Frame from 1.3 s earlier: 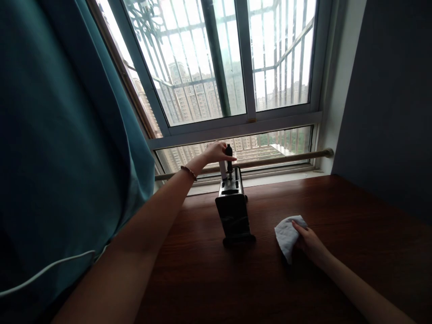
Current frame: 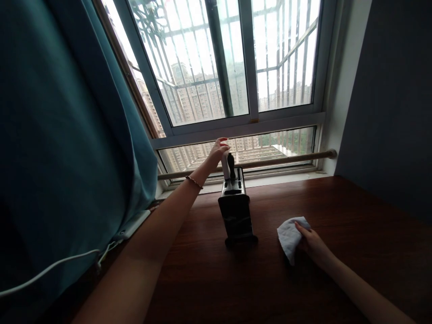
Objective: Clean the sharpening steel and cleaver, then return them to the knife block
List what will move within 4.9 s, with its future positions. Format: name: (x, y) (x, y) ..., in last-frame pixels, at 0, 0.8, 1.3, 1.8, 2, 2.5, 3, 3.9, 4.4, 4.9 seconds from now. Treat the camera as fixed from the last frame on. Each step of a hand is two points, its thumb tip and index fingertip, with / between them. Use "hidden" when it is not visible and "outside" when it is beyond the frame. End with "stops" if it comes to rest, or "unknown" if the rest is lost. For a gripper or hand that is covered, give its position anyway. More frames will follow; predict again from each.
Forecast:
cleaver with white-wrapped handle: (226, 171) (225, 171) (226, 173) (227, 170) (224, 160) (181, 126) (229, 174) (256, 204) (252, 207) (268, 217)
white cloth with dark edge: (291, 238) (291, 237) (291, 237) (290, 237) (290, 237) (290, 238) (276, 235) (279, 241) (275, 237) (284, 232)
left hand: (229, 147)/(228, 141) (231, 160)/(222, 142) (230, 162)/(228, 161) (233, 155)/(227, 155) (225, 141)/(221, 139) (151, 102)/(142, 103) (189, 161)/(183, 166) (220, 186)/(217, 188) (216, 191)/(213, 192) (230, 202)/(228, 201)
right hand: (294, 225)/(294, 226) (293, 224)/(293, 227) (294, 224)/(293, 227) (294, 224)/(292, 227) (294, 224)/(292, 227) (294, 225)/(292, 228) (288, 247)/(278, 233) (285, 245)/(289, 252) (280, 238)/(282, 229) (291, 230)/(293, 224)

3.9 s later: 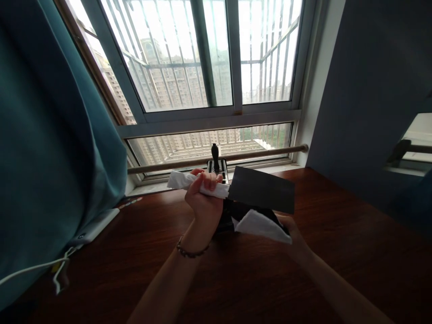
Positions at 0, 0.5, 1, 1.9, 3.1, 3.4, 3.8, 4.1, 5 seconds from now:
cleaver with white-wrapped handle: (244, 187) (241, 190) (255, 199) (265, 228) (278, 227) (277, 229) (265, 244) (276, 227) (263, 242)
white cloth with dark edge: (261, 225) (258, 221) (266, 216) (280, 225) (263, 239) (259, 240) (286, 229) (263, 239) (283, 221)
left hand: (205, 175)/(201, 177) (201, 179)/(198, 181) (215, 190)/(213, 190) (267, 248)/(264, 264) (258, 270)/(251, 274) (257, 270)/(251, 272) (259, 269)/(249, 272) stops
right hand: (266, 227)/(270, 233) (262, 222)/(263, 214) (272, 213)/(274, 208) (279, 218)/(281, 216) (271, 249)/(266, 235) (261, 261)/(254, 241) (287, 244)/(282, 230) (271, 259)/(259, 240) (284, 230)/(280, 223)

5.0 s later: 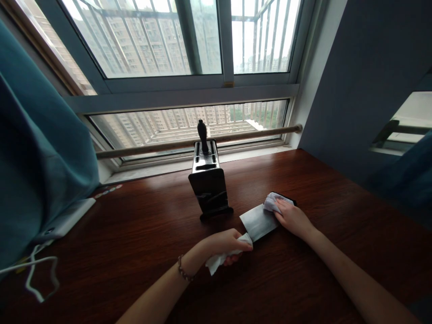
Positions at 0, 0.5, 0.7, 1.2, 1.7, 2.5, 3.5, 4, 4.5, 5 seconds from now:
cleaver with white-wrapped handle: (257, 224) (257, 224) (257, 223) (258, 226) (270, 213) (255, 226) stops
white cloth with dark edge: (276, 202) (283, 200) (290, 192) (280, 208) (253, 227) (270, 209) (284, 206) (278, 207) (275, 209) (281, 205)
right hand: (277, 212)/(273, 205) (288, 205)/(286, 205) (293, 198)/(289, 195) (284, 211)/(285, 214) (263, 245)/(246, 232) (271, 220)/(264, 209) (282, 210)/(286, 215) (279, 214)/(280, 218) (276, 215)/(276, 218) (282, 210)/(285, 215)

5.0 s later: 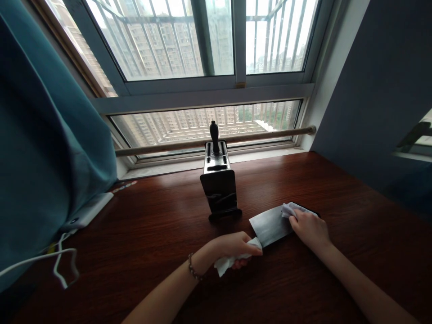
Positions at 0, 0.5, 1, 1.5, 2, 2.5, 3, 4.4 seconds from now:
white cloth with dark edge: (293, 210) (294, 210) (293, 210) (293, 210) (293, 210) (293, 210) (293, 210) (278, 217)
right hand: (293, 215)/(296, 221) (294, 215)/(297, 221) (294, 216)/(296, 221) (294, 216)/(297, 221) (294, 216)/(296, 221) (294, 216)/(297, 221) (294, 217)/(297, 222) (282, 230)/(273, 222)

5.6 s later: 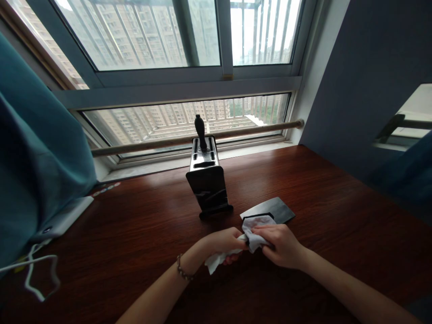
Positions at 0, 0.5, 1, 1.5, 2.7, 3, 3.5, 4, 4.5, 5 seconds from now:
cleaver with white-wrapped handle: (266, 210) (257, 224) (257, 224) (254, 225) (257, 224) (257, 223) (271, 207) (258, 223) (257, 224) (263, 210)
white cloth with dark edge: (257, 229) (279, 205) (285, 201) (268, 210) (281, 202) (281, 202) (257, 224) (281, 203) (284, 203) (260, 229)
right hand: (265, 246)/(251, 234) (281, 211)/(281, 213) (285, 207)/(287, 210) (275, 222)/(266, 217) (282, 209)/(281, 210) (283, 209)/(281, 210) (268, 242)/(253, 231) (283, 211)/(281, 212) (285, 210)/(286, 213) (273, 244)/(256, 238)

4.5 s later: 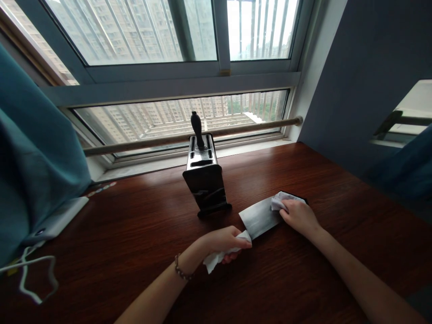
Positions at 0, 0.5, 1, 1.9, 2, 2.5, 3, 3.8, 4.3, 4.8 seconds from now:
cleaver with white-wrapped handle: (256, 222) (262, 208) (256, 222) (256, 222) (256, 222) (256, 222) (269, 209) (258, 223) stops
white cloth with dark edge: (283, 201) (259, 227) (284, 213) (285, 200) (289, 198) (282, 199) (251, 224) (286, 198) (282, 201) (274, 207)
right hand: (284, 208)/(285, 211) (272, 242)/(255, 236) (291, 214)/(290, 220) (287, 207)/(282, 205) (290, 203)/(288, 204) (284, 207)/(279, 205) (267, 238)/(251, 227) (286, 206)/(282, 202) (283, 208)/(284, 211) (278, 218)/(272, 213)

